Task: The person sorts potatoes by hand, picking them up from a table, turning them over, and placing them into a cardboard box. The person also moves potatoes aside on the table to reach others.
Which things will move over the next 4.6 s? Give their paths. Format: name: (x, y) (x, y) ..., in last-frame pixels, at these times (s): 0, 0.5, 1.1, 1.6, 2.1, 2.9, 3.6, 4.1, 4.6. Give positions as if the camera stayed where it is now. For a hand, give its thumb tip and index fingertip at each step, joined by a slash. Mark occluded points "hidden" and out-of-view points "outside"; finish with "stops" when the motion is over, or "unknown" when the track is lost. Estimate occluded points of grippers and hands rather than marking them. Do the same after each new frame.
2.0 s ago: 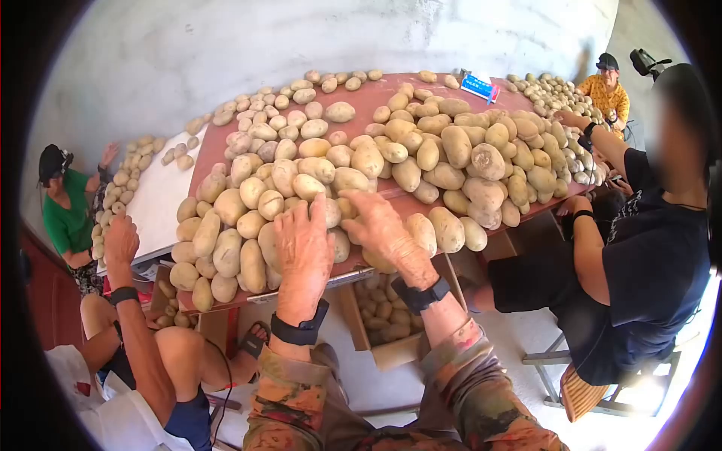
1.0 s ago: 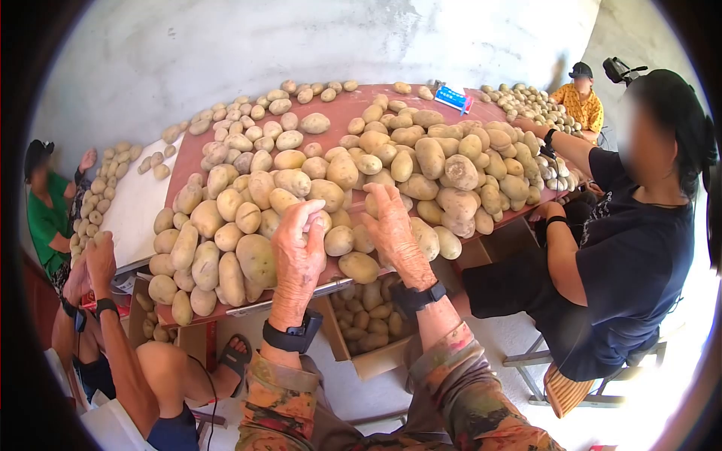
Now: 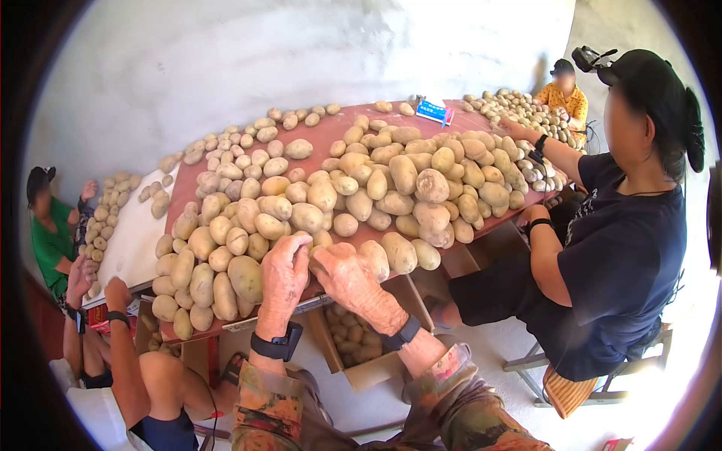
small pale potato: (302, 242) (364, 183) hidden hidden hidden hidden hidden hidden hidden
smooth tan potato: hidden hidden hidden hidden (405, 223) (407, 224) (411, 226) (410, 225) (403, 167)
left hand: (304, 249)/(307, 239) (362, 193)/(361, 177) (384, 196)/(389, 170) (390, 206)/(382, 181) (419, 225)/(395, 212) (395, 225)/(388, 207) (405, 245)/(413, 227) (407, 227)/(409, 208) (411, 174)/(395, 153)
right hand: (319, 270)/(319, 261) (323, 325)/(323, 321) (337, 335)/(334, 331) (339, 332)/(337, 329) (333, 337)/(331, 336) (337, 338)/(337, 337) (335, 339)/(335, 336) (342, 340)/(340, 339) (347, 335)/(341, 332)

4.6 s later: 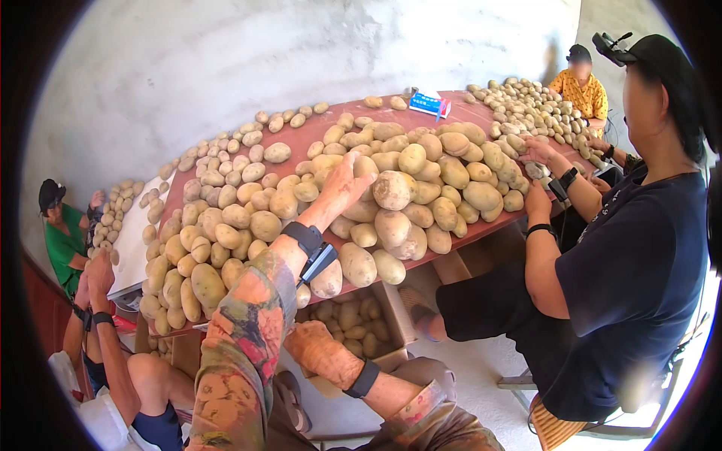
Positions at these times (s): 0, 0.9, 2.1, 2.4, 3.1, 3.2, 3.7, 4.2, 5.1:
round potato with a rough scabbed end: (391, 189) (395, 193) (325, 227) (324, 241) (337, 246) (343, 246) (347, 248) (361, 244) (361, 241)
pinkish oval potato: (391, 227) (391, 227) (373, 238) (379, 230) (378, 223) (378, 223) (380, 224) (379, 225) (380, 217)
left hand: (369, 177)/(355, 154) (397, 210)/(399, 174) (338, 243)/(324, 212) (335, 257)/(322, 224) (348, 266)/(336, 229) (352, 265)/(341, 230) (354, 268)/(345, 232) (371, 266)/(357, 226) (364, 265)/(354, 226)
right hand: (297, 346)/(294, 342) (283, 347)/(280, 346) (378, 258)/(376, 227) (378, 253)/(384, 215) (375, 245)/(390, 204) (375, 241)/(394, 201) (381, 227)/(402, 201) (386, 227)/(404, 203) (372, 228)/(386, 204)

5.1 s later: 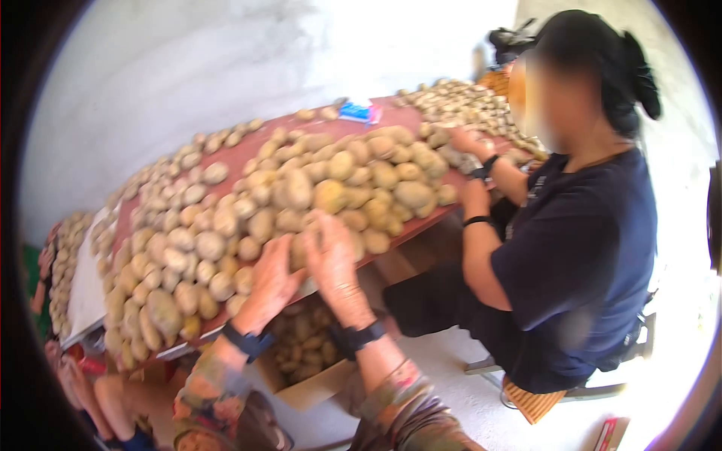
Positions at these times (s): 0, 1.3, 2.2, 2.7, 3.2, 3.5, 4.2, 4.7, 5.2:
left hand: (305, 273)/(290, 237) (298, 280)/(282, 239) (223, 262)/(227, 247) (215, 261)/(219, 245) (207, 267)/(212, 252) (209, 268)/(213, 254) (217, 274)/(216, 257) (216, 275)/(216, 258) (210, 276)/(214, 261)
right hand: (307, 236)/(317, 212) (301, 244)/(308, 215) (248, 274)/(237, 249) (224, 280)/(221, 251) (209, 280)/(211, 258) (212, 282)/(213, 260) (215, 288)/(214, 264) stops

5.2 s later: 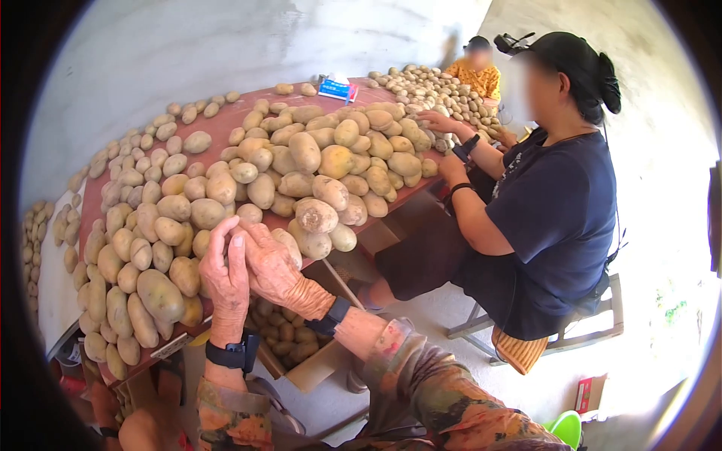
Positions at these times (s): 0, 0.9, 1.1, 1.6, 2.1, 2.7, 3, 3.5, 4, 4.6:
left hand: (234, 237)/(234, 222) (225, 236)/(227, 225) (222, 235)/(222, 221) (221, 237)/(222, 227) (217, 234)/(216, 225) (214, 234)/(215, 226) (219, 231)/(221, 223) (213, 227)/(216, 220) stops
right hand: (238, 258)/(233, 228) (245, 261)/(239, 235) (247, 262)/(239, 234) (246, 265)/(239, 242) (247, 268)/(236, 246) (265, 276)/(254, 256) (292, 277)/(281, 261) (260, 192)/(252, 161) (237, 177)/(235, 163) (244, 165)/(241, 158)

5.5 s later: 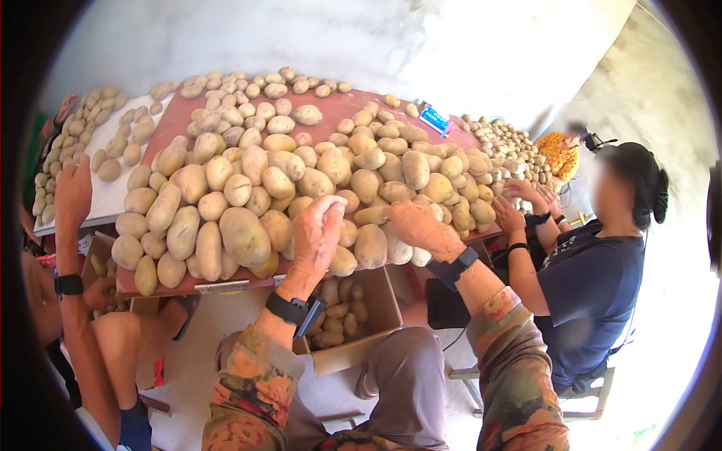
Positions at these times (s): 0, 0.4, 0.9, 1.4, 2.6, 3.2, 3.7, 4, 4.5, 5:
left hand: (339, 206)/(341, 203) (342, 218)/(343, 213) (340, 203)/(356, 202) (332, 208)/(362, 201) (322, 203)/(351, 192) (330, 183)/(349, 183) (322, 178)/(340, 181) (313, 179)/(335, 186) stops
right hand: (396, 222)/(393, 223) (327, 225)/(330, 204) (308, 223)/(314, 219) (304, 228)/(313, 213) (298, 224)/(302, 215) (377, 179)/(379, 164) (355, 205)/(356, 194) (354, 211)/(358, 203) (392, 186)/(399, 177) (387, 178)/(387, 176)

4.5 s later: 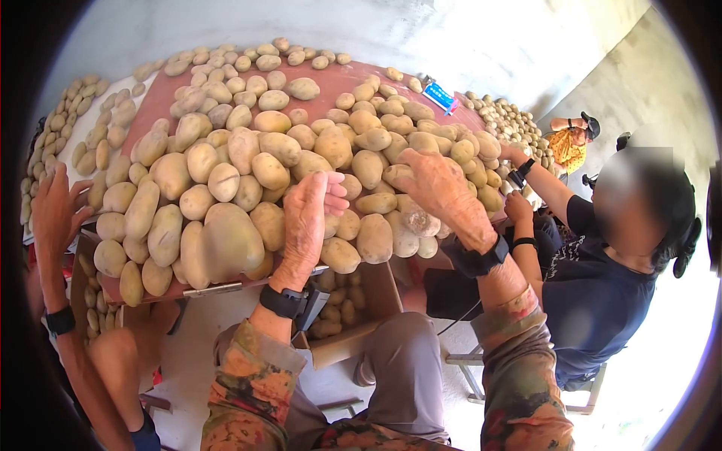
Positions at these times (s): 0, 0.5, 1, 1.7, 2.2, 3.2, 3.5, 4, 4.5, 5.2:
large oblong potato: (423, 145) (423, 145) (423, 145) (423, 145) (423, 145) (423, 145) (423, 145) (393, 142) (395, 145) (385, 142)
left hand: (319, 173)/(340, 181) (317, 171)/(338, 181) (323, 173)/(342, 184) (326, 175)/(344, 188) (329, 179)/(345, 192) stops
right hand: (403, 176)/(410, 165) (395, 165)/(395, 161) (372, 170)/(365, 164) (371, 182)/(359, 161) (371, 179)/(365, 169) (369, 154)/(373, 150) (369, 150)/(367, 146) (392, 138)/(387, 123) (402, 141)/(395, 130) (392, 142)/(383, 133)

